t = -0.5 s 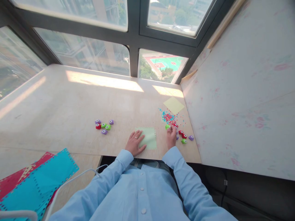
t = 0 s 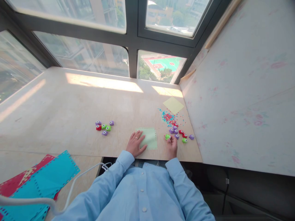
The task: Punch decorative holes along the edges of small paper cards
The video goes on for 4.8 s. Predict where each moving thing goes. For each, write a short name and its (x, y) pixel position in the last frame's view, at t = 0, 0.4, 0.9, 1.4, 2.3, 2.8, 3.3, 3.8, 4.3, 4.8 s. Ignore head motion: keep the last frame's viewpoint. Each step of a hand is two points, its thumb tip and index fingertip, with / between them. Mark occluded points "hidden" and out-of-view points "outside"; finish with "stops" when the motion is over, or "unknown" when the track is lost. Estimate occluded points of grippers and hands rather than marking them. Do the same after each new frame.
green craft punch: (168, 137) (160, 139) (160, 137) (160, 137) (159, 137) (158, 138) (157, 140) (157, 144) stops
left hand: (146, 145)/(145, 136) (147, 146)/(146, 135) (148, 146)/(146, 134) (155, 150)/(153, 139) (155, 148)/(153, 139) stops
right hand: (168, 139)/(168, 136) (163, 140)/(160, 137) (163, 139)/(161, 134) (163, 140)/(162, 134) (161, 138)/(159, 134) (160, 140)/(158, 136) (158, 142)/(157, 139) (159, 146)/(158, 142) stops

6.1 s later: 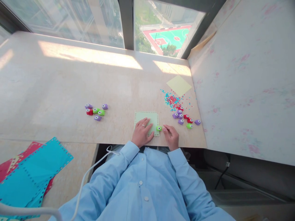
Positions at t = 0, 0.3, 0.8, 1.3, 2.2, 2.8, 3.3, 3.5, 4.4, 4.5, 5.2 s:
green craft punch: (159, 128) (159, 129) (159, 129) (159, 129) (159, 128) (159, 128) (161, 127) (172, 119) (154, 130) (148, 131) (131, 127)
left hand: (153, 131)/(153, 125) (147, 132)/(148, 127) (143, 128)/(142, 120) (143, 128)/(142, 119) (144, 128)/(143, 119) (143, 128)/(141, 118) (143, 129)/(140, 119) unknown
right hand: (164, 129)/(163, 126) (165, 129)/(164, 127) (165, 132)/(164, 129) (165, 130)/(165, 127) (157, 128)/(164, 128) (158, 127)/(163, 125) (160, 129)/(160, 124) (170, 120)/(172, 117) (154, 128)/(156, 128) (145, 131)/(149, 130) (162, 131)/(164, 128)

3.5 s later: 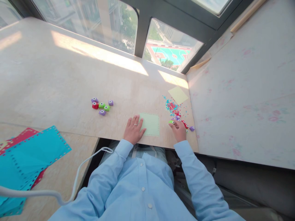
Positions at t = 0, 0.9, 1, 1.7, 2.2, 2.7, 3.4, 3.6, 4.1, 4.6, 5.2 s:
light green paper card: (149, 125) (149, 125) (149, 125) (149, 125) (149, 125) (144, 123) (154, 127) (152, 126) (148, 123) stops
green craft punch: (172, 123) (157, 129) (152, 130) (134, 125) stops
right hand: (170, 123)/(171, 121) (158, 127)/(158, 128) (150, 129)/(152, 129) (162, 132)/(164, 129) (162, 131)/(163, 128) (158, 128)/(155, 127) (160, 127)/(160, 125) (159, 125)/(159, 126) (155, 123)/(154, 122) (151, 121)/(151, 120) (147, 132)/(144, 128)

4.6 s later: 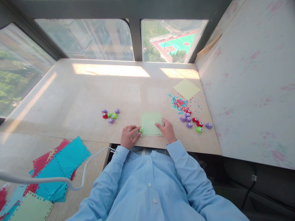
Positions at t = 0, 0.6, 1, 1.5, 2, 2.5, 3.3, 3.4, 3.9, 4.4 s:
left hand: (140, 132)/(140, 128) (140, 131)/(140, 127) (141, 128)/(141, 124) (141, 131)/(141, 127) (141, 129)/(140, 126) (140, 128)/(139, 125) (143, 125)/(136, 131) (143, 125)/(136, 131) (142, 126)/(138, 129) unknown
right hand: (156, 123)/(157, 122) (153, 134)/(150, 131) (153, 134)/(150, 130) (155, 133)/(151, 130) (156, 131)/(153, 127) (156, 131)/(154, 125) (161, 127)/(160, 123) (161, 127)/(160, 123) (162, 127)/(160, 124) (162, 129)/(160, 127)

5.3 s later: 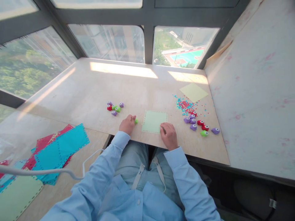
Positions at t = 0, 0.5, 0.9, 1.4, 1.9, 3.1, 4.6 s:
green craft punch: (136, 122) (127, 117) (122, 115) stops
left hand: (134, 116)/(134, 120) (126, 112)/(126, 116) (119, 110)/(119, 110) (130, 119)/(132, 117) (130, 119)/(132, 118) (130, 120)/(132, 119) (165, 130)/(165, 124)
right hand: (162, 127)/(159, 126) (161, 128)/(157, 126) (144, 124)/(143, 125) (143, 123)/(142, 126) (173, 111)/(171, 112) (191, 116)/(189, 116) (183, 123)/(183, 119)

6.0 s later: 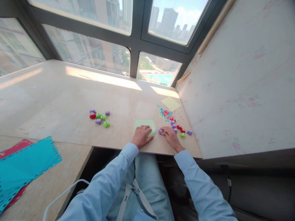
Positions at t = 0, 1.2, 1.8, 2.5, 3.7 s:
right hand: (163, 132)/(160, 130) (161, 132)/(158, 129) (158, 132)/(157, 128) (159, 137)/(156, 133) (159, 138)/(156, 133)

